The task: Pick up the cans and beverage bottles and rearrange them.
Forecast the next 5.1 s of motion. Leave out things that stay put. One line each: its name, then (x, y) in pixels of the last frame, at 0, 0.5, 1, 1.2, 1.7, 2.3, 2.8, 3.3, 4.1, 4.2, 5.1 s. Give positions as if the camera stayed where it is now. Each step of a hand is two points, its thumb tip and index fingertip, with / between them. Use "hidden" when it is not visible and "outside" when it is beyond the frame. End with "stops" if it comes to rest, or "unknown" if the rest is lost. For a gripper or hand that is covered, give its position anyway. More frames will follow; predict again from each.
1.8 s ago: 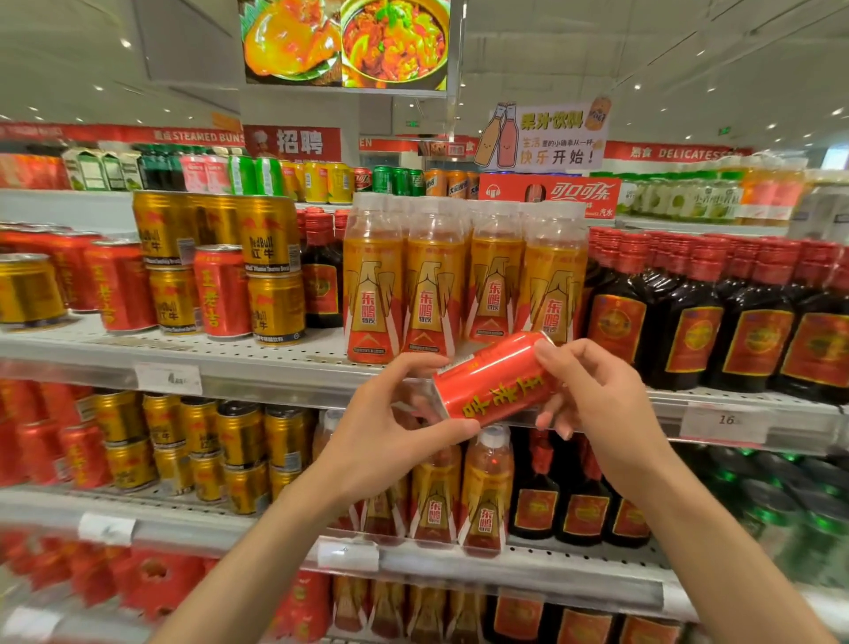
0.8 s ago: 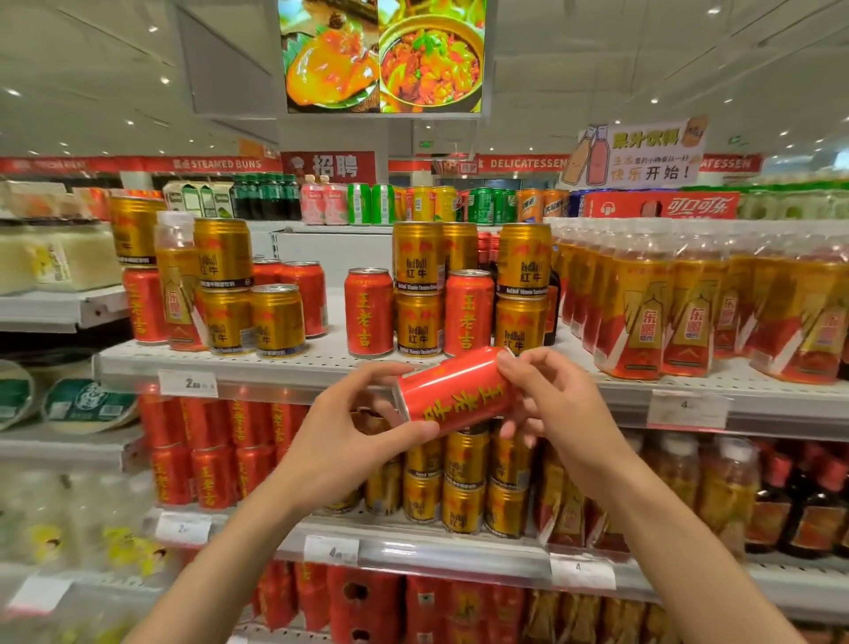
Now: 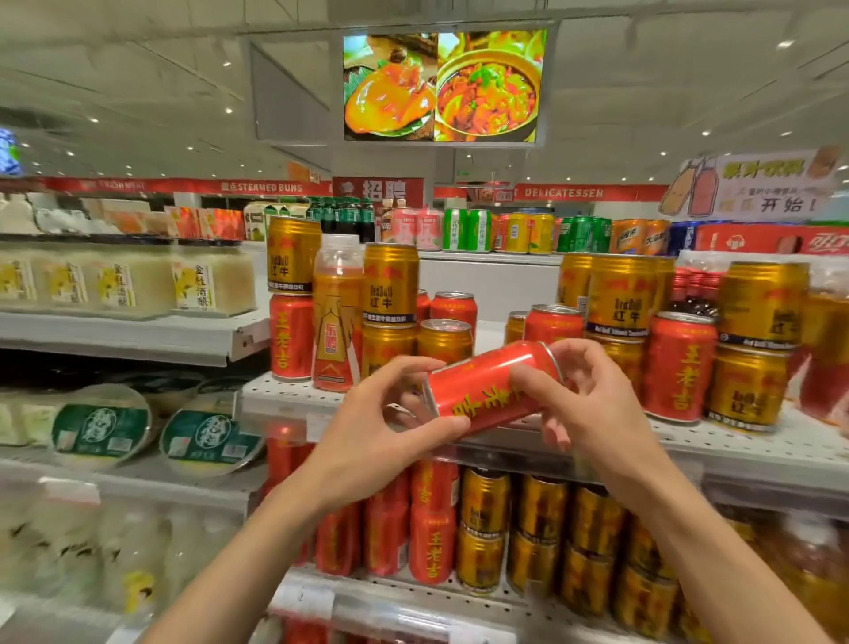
red herbal tea can: (494, 386) (380, 365) (403, 374) (403, 374) (402, 373) (398, 377) (337, 354) (333, 346) (343, 335) stops
amber energy drink bottle: (338, 313) (338, 313) (348, 317) (345, 318) (337, 316) (318, 319) (242, 357) (245, 367) (247, 370) (247, 371) (364, 469)
left hand: (462, 423)/(450, 368) (321, 382)/(327, 343) (326, 264)/(338, 215) (329, 260)/(336, 229) (345, 283)/(319, 216) (322, 298)/(284, 210) (239, 326)/(209, 229) (241, 337)/(212, 250) (237, 336)/(212, 258) (231, 338)/(209, 268) (305, 424)/(312, 401)
right hand: (518, 367)/(538, 350) (362, 329)/(401, 316) (376, 335)/(409, 313) (376, 335)/(409, 313) (376, 335)/(407, 311) (368, 341)/(399, 314) (286, 332)/(332, 299) (291, 321)/(322, 282) (310, 339)/(326, 284) (312, 338)/(323, 289) (342, 545)/(370, 471)

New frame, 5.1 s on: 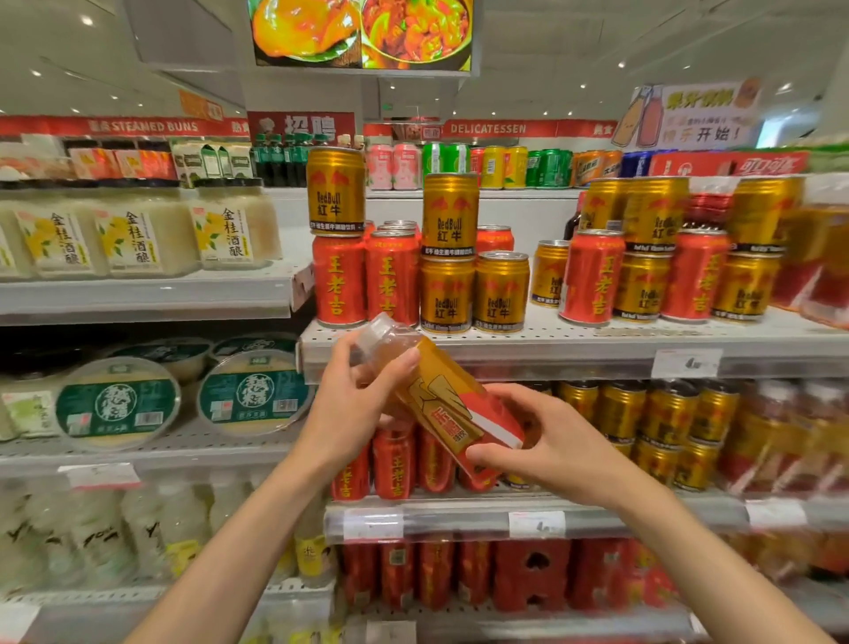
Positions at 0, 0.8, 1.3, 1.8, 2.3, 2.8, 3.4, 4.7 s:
amber energy drink bottle: (442, 397) outside outside outside outside outside outside outside
left hand: (415, 356)/(394, 339) outside/(797, 338) outside outside outside outside outside/(848, 223) outside/(845, 244)
right hand: (470, 456)/(468, 393) outside outside outside outside outside outside outside

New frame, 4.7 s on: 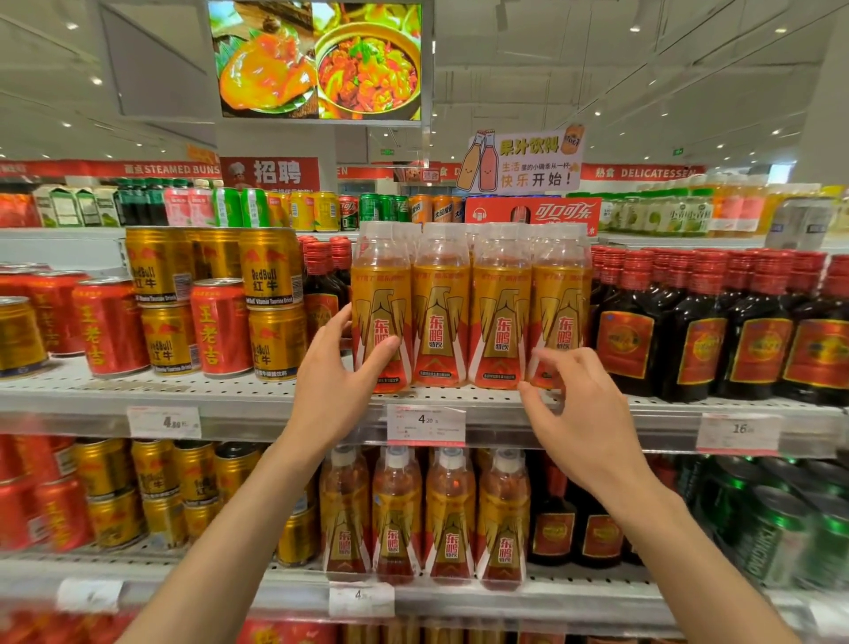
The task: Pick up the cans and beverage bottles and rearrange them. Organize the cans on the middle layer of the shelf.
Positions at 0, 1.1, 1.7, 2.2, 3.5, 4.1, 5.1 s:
red herbal tea can: (111, 327) (111, 327) (111, 327) (111, 327) (109, 325) (102, 328) outside
left hand: (394, 336)/(354, 298) (250, 538)/(264, 527) (126, 434)/(148, 416) (96, 323)/(92, 299) (104, 327)/(92, 282) (100, 333)/(80, 298) outside
right hand: (522, 381)/(534, 342) (353, 577)/(363, 569) (212, 431)/(217, 425) (197, 350)/(202, 340) (188, 324)/(200, 271) (178, 326)/(200, 271) outside

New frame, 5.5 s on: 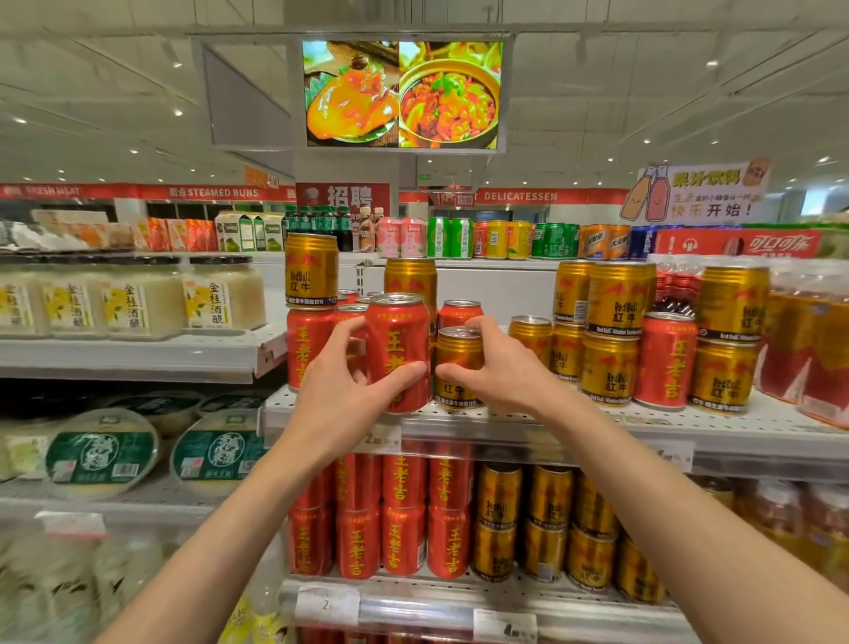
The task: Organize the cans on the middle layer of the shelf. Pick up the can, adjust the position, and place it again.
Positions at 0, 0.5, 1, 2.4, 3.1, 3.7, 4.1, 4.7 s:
red herbal tea can: (398, 353) (468, 363) (480, 364) (471, 356) stops
gold Red Bull can: (459, 367) (563, 372) (589, 386) (549, 367) stops
left hand: (423, 364)/(381, 320) (493, 373)/(444, 324) (503, 382)/(467, 308) (481, 375)/(466, 310) (495, 409)/(480, 359) (467, 550)/(462, 541) (379, 518)/(382, 507) (353, 379)/(356, 365)
right hand: (436, 365)/(465, 321) (543, 364)/(570, 315) (574, 382)/(597, 329) (542, 373)/(555, 329) (592, 416)/(596, 373) (568, 564)/(561, 553) (478, 553)/(484, 540) (443, 368)/(445, 368)

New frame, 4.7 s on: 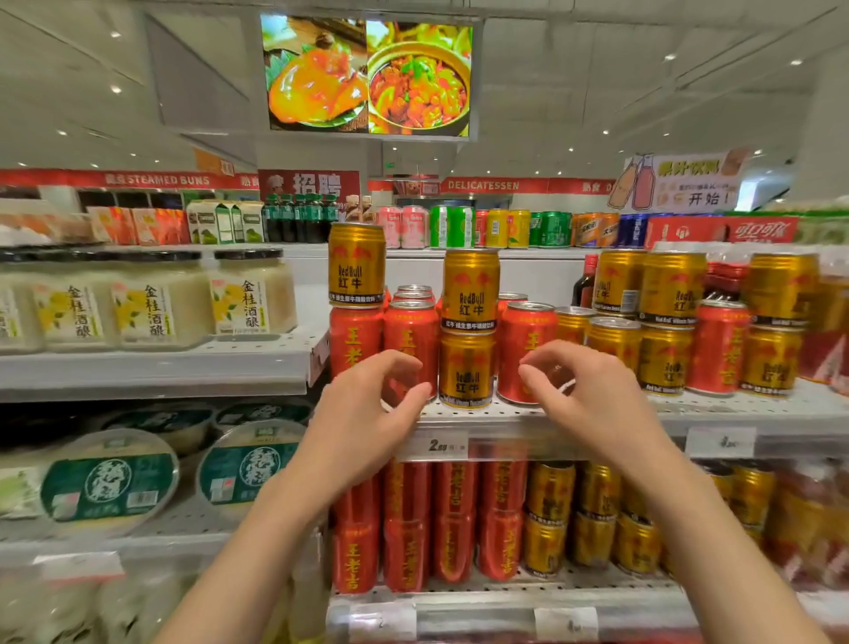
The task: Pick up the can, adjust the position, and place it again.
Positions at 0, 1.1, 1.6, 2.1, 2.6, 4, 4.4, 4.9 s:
gold Red Bull can: (470, 291) (494, 282) (497, 374) (584, 474) (742, 443) (682, 359) (678, 367) (728, 361)
red herbal tea can: (718, 348) (718, 348) (718, 348) (718, 348) (718, 348) (715, 348) (736, 350) outside
left hand: (426, 384)/(425, 369) (454, 344)/(437, 315) (485, 417)/(467, 360) (568, 507)/(552, 451) (760, 479)/(725, 427) (737, 387)/(681, 344) (740, 400)/(668, 346) (789, 389)/(722, 336)
right hand: (521, 368)/(519, 366) (499, 263)/(536, 259) (512, 357)/(535, 366) (625, 467)/(608, 439) (812, 428)/(774, 415) (742, 334)/(742, 303) (744, 339)/(784, 318) outside

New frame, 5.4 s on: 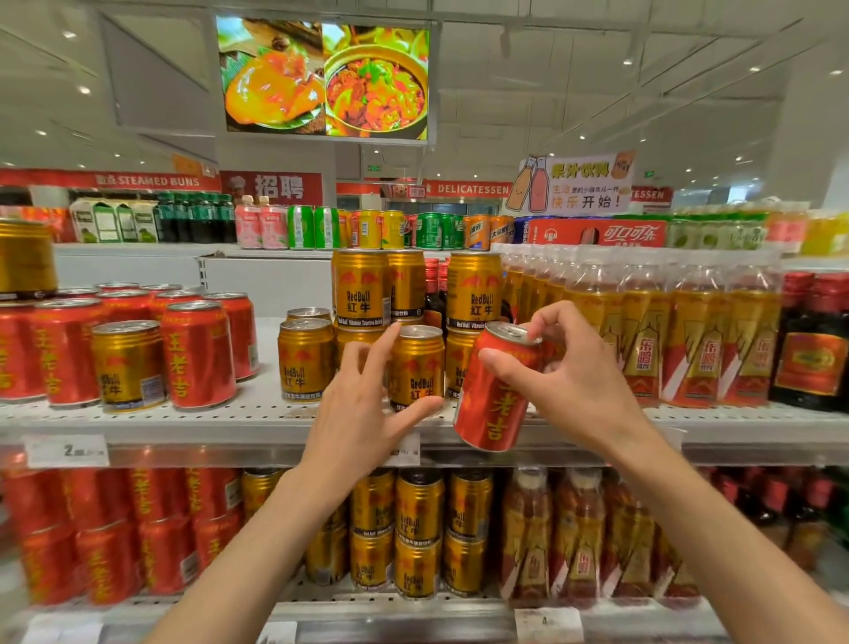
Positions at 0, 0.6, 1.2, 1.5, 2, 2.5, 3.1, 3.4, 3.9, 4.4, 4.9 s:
red herbal tea can: (497, 388) (497, 392) (497, 428) (497, 461) (463, 530) (240, 529) (120, 431) (147, 386) (183, 387) (199, 392) (195, 387)
gold Red Bull can: (130, 365) (130, 365) (130, 365) (130, 365) (130, 365) (130, 365) (130, 365) (130, 365) (130, 365) (114, 374) (77, 380)
left hand: (439, 396)/(391, 316) (427, 378)/(398, 305) (423, 411)/(422, 390) (478, 503)/(464, 447) (421, 544)/(416, 498) (133, 520)/(179, 483) (2, 431)/(46, 404) (35, 395)/(70, 363) (102, 349)/(108, 329) (94, 363)/(82, 341) (48, 376)/(19, 352)
right hand: (488, 354)/(529, 336) (493, 353)/(530, 341) (512, 381)/(530, 361) (531, 418)/(531, 408) (499, 496)/(498, 494) (245, 507)/(262, 510) (56, 407)/(130, 392) (89, 344)/(164, 338) (117, 341)/(189, 329) (142, 348)/(200, 329) (125, 347)/(188, 318)

